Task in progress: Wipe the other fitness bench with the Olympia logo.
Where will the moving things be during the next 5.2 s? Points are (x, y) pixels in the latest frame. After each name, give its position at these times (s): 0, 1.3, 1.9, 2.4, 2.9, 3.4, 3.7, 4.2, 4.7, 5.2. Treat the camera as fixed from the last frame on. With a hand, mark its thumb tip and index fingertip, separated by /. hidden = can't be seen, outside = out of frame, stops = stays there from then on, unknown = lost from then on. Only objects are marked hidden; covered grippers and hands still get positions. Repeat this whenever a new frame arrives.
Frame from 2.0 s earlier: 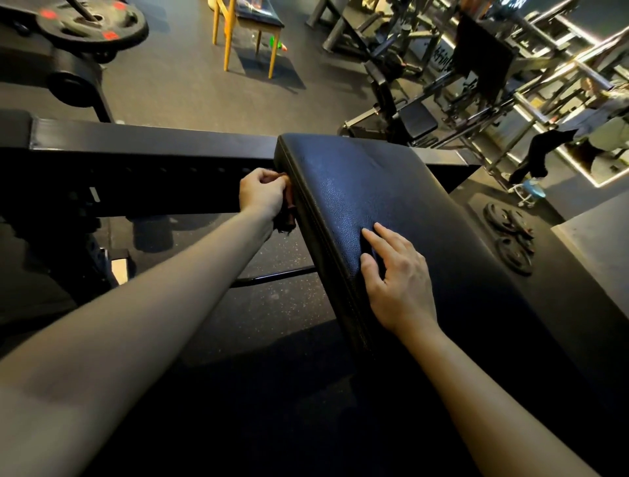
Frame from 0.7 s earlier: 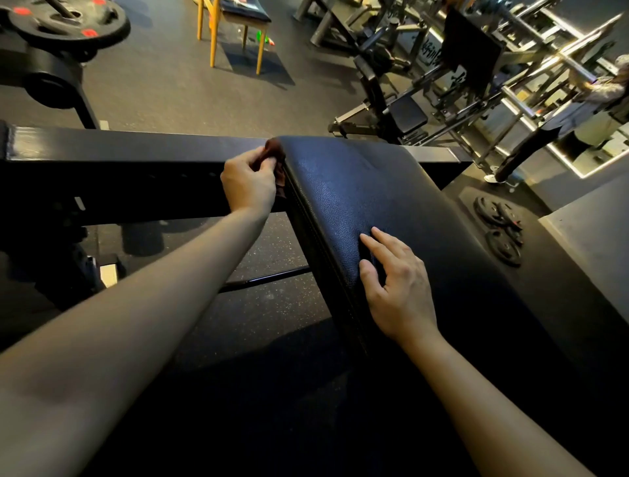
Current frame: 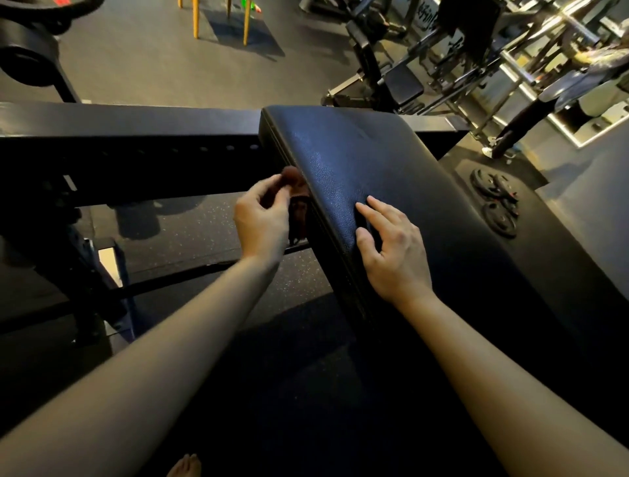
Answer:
dark red cleaning cloth: (296, 202) (294, 204) (329, 294) (348, 332) (351, 339) (343, 322) (350, 334) (375, 473) (425, 464) outside
left hand: (294, 185)/(291, 176) (293, 197)/(295, 196) (341, 292)/(342, 282) (356, 333)/(361, 312) (363, 338)/(366, 327) (348, 317)/(357, 311) (355, 324)/(361, 322) (372, 441)/(370, 452) (410, 444)/(416, 447) (400, 459)/(395, 462)
right hand: (362, 227)/(360, 202) (362, 228)/(361, 202) (361, 228)/(360, 203) (361, 226)/(362, 201) (360, 225)/(362, 201) (360, 225)/(362, 201) (364, 238)/(361, 218) (454, 415)/(443, 377) (456, 423)/(447, 382) (485, 471)/(475, 420)

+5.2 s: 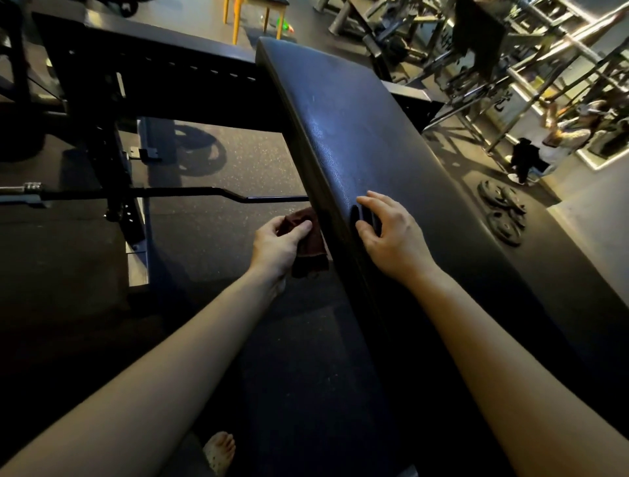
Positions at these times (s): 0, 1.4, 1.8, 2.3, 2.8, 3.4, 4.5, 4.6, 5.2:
dark red cleaning cloth: (308, 244) (336, 285) (381, 378) (351, 328) (302, 192) (316, 224) outside outside outside
left hand: (309, 223)/(305, 223) (339, 277)/(336, 278) (387, 368)/(393, 373) (363, 311)/(363, 301) (299, 181)/(290, 166) (318, 220)/(319, 209) outside outside outside
right hand: (360, 222)/(360, 199) (437, 347)/(432, 317) (440, 351)/(432, 317) (428, 318)/(425, 303) (419, 294)/(417, 288) (421, 291)/(417, 286) outside/(498, 473) outside outside

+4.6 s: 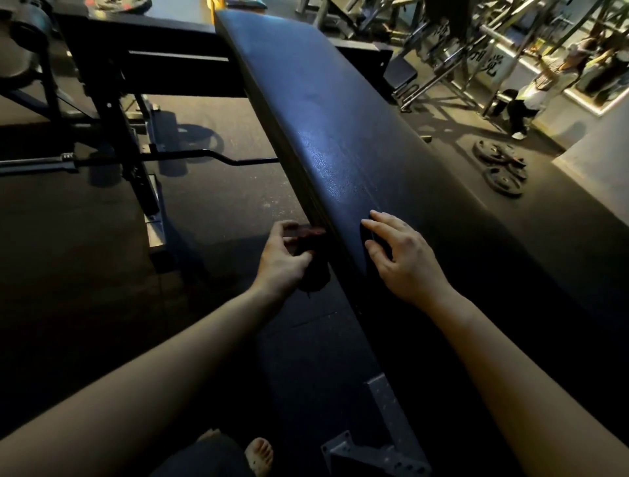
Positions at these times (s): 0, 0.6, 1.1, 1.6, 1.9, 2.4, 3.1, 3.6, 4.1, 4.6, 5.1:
dark red cleaning cloth: (313, 256) (339, 301) (330, 288) (357, 340) (367, 360) (373, 370) (355, 321) (384, 395) (391, 409) (358, 338) (366, 342)
left hand: (313, 252)/(306, 229) (334, 293)/(337, 268) (327, 274)/(322, 255) (354, 324)/(360, 319) (378, 354)/(382, 353) (381, 363)/(391, 359) (358, 308)/(363, 310) (393, 394)/(399, 393) (397, 401)/(406, 398) (356, 328)/(364, 325) (368, 334)/(373, 332)
right hand: (368, 244)/(364, 224) (383, 270)/(381, 249) (388, 282)/(387, 255) stops

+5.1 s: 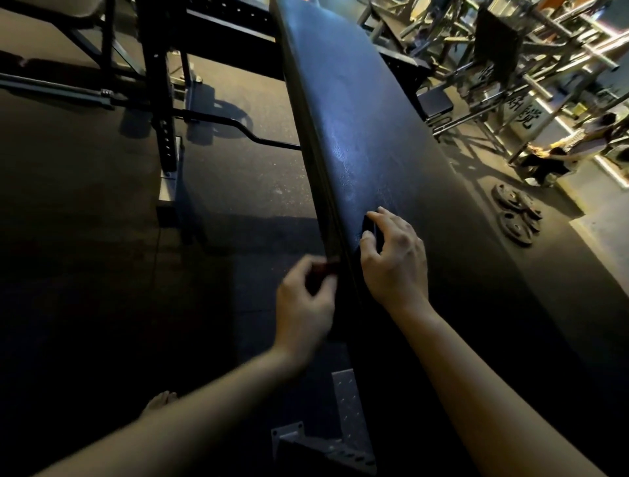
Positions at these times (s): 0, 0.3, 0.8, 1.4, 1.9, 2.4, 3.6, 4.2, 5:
dark red cleaning cloth: (328, 281) (316, 222) (307, 201) (312, 204) (325, 289) (351, 422) outside outside outside
left hand: (332, 276)/(337, 272) (317, 208)/(322, 204) (316, 184)/(293, 174) (316, 200)/(317, 189) (338, 287)/(342, 263) (363, 421)/(367, 394) outside (373, 459)/(381, 469) outside
right hand: (366, 230)/(370, 211) (367, 231)/(368, 212) (366, 231)/(368, 213) (367, 230)/(370, 211) (367, 233)/(366, 218) (412, 335)/(409, 308) (441, 434)/(441, 386) stops

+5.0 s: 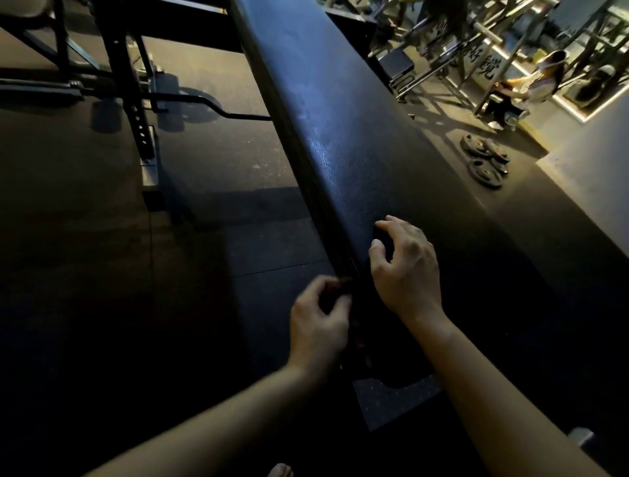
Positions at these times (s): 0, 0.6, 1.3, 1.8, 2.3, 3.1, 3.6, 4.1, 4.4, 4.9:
dark red cleaning cloth: (340, 299) (340, 306) (320, 253) (344, 342) (346, 309) (332, 259) (388, 353) (498, 418) (527, 385) (523, 351)
left hand: (347, 289)/(353, 287) (350, 301)/(357, 297) (317, 250)/(313, 242) (348, 349)/(355, 336) (341, 313)/(353, 306) (337, 266)/(330, 249) (389, 373)/(374, 341) (437, 382)/(457, 393) (431, 319)/(438, 319) (471, 316)/(475, 314)
right hand: (376, 242)/(376, 225) (376, 242)/(377, 224) (378, 240)/(378, 224) (377, 241)/(378, 225) (379, 240)/(379, 223) (422, 342)/(421, 314) (458, 360)/(444, 333) (511, 432)/(514, 408) (532, 376)/(527, 372) (527, 341)/(524, 344)

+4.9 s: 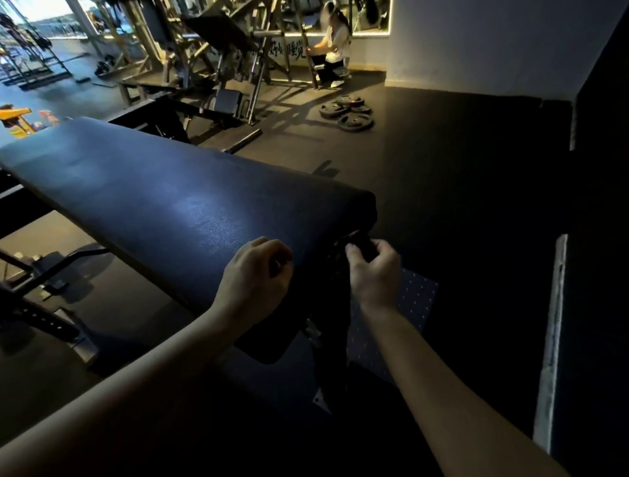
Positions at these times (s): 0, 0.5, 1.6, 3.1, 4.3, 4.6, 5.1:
dark red cleaning cloth: (357, 251) (380, 203) (344, 191) (337, 187) (362, 188) (367, 189) (333, 185)
left hand: (289, 263)/(291, 260) (344, 198)/(335, 185) (334, 175)/(300, 175) (314, 174)/(288, 179) stops
right hand: (350, 243)/(357, 245) (381, 188)/(381, 185) (333, 183)/(327, 179) (336, 192)/(331, 185) (359, 194)/(357, 185) (365, 194)/(364, 187) (330, 187)/(326, 183)

